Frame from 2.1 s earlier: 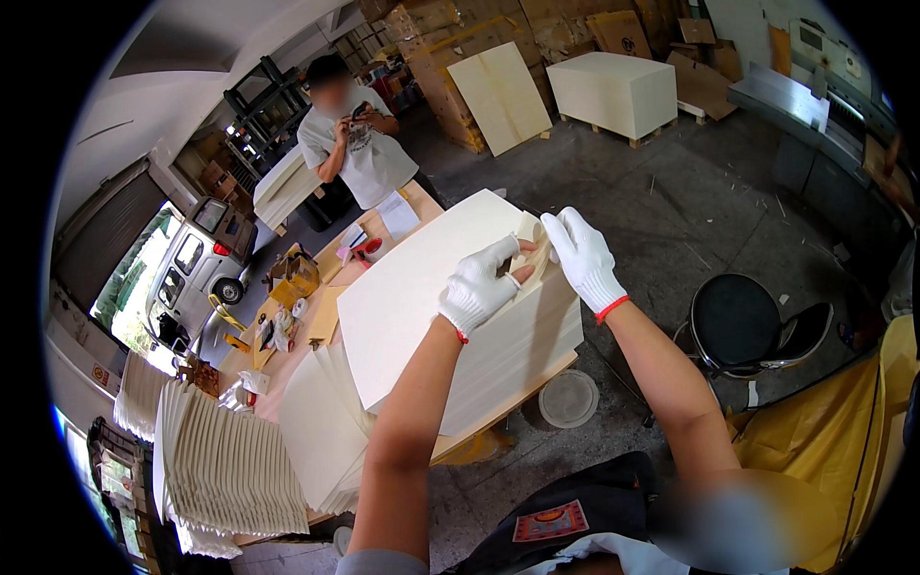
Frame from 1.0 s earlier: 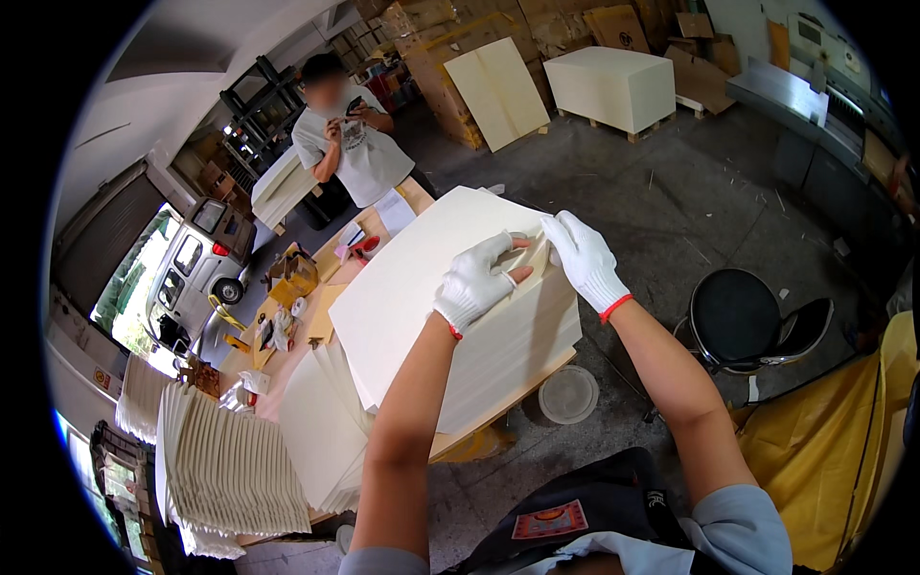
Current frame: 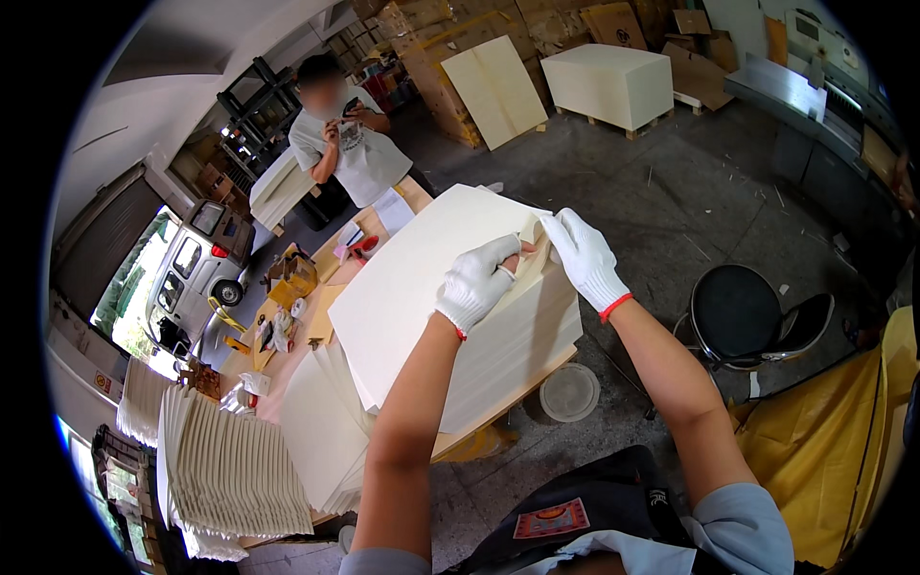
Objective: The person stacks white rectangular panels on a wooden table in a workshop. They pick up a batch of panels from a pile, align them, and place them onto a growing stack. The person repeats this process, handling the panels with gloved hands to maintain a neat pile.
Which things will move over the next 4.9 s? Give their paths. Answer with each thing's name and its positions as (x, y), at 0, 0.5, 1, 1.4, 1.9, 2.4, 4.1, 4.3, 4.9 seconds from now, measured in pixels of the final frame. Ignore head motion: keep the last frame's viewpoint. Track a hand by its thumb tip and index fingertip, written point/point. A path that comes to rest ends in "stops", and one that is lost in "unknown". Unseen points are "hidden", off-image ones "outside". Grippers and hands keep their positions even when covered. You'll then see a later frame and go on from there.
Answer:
right hand: (546, 218)/(550, 234) (545, 218)/(551, 237) (550, 218)/(556, 239) (551, 253)/(572, 246) (545, 220)/(549, 236) (547, 222)/(548, 234) (550, 224)/(556, 245) (550, 225)/(557, 247) (550, 258)/(574, 256)

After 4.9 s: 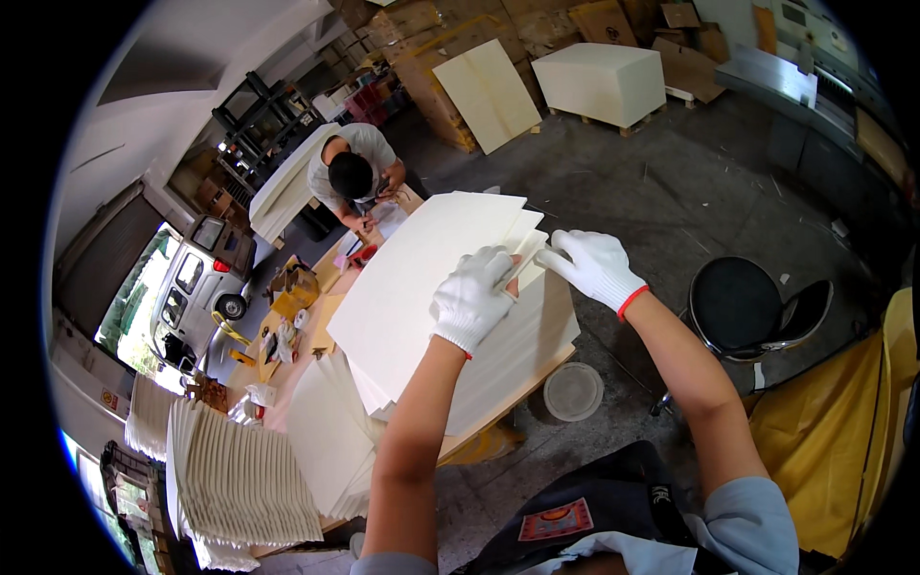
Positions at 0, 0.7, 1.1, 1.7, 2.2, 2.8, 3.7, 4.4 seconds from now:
batch of white panels: (415, 277) (415, 277) (414, 276) (415, 275) (415, 276) (403, 293) (472, 361) (251, 431)
left hand: (510, 281)/(515, 257) (514, 275)/(512, 249) (517, 274)/(516, 251) (518, 276)/(519, 253) (515, 275)/(522, 253) (507, 273)/(515, 248) (428, 439)/(446, 417) (305, 486)/(296, 481)
right hand: (541, 258)/(565, 255) (535, 226)/(536, 234) (537, 225)/(538, 235) (537, 228)/(539, 234) (536, 228)/(541, 237) (525, 228)/(512, 229) (605, 346)/(586, 334) (338, 445)/(351, 448)

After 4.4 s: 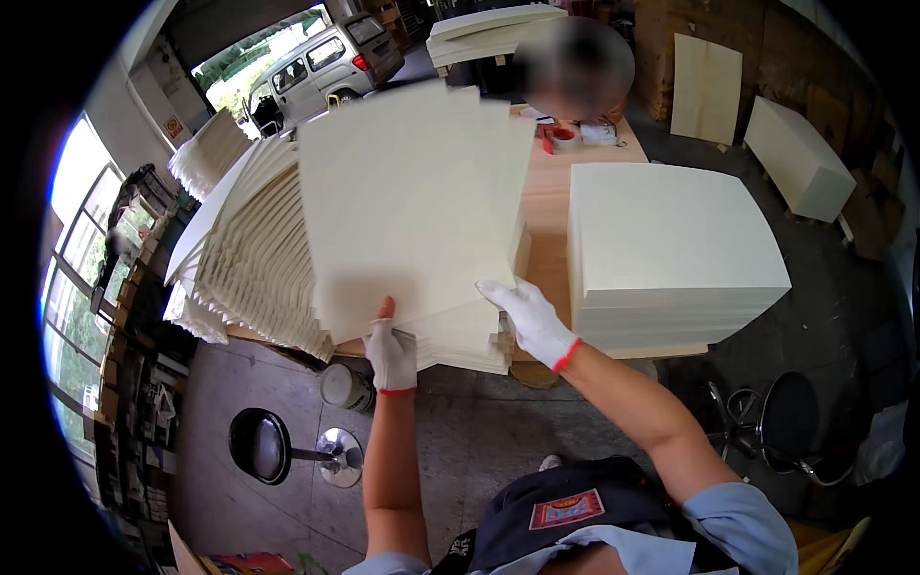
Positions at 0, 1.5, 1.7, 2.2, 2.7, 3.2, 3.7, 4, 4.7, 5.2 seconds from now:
batch of white panels: (410, 208) (516, 270) stops
batch of white panels: (673, 227) (690, 224) (691, 223) (689, 221) (690, 219) stops
left hand: (390, 306)/(381, 295) (742, 253)/(747, 245) (740, 255)/(747, 247) (744, 270)/(755, 245) (749, 272)/(758, 252) (750, 265)/(761, 250) (752, 263)/(759, 246) (755, 275)/(757, 257) stops
right hand: (486, 289)/(484, 299) (778, 271)/(787, 284) (780, 249)/(785, 260) (792, 244)/(778, 259) (788, 245)/(779, 258) (788, 245)/(779, 259) (789, 245)/(779, 260) (789, 246)/(780, 258) (772, 276)/(781, 286) (791, 250)/(774, 261)

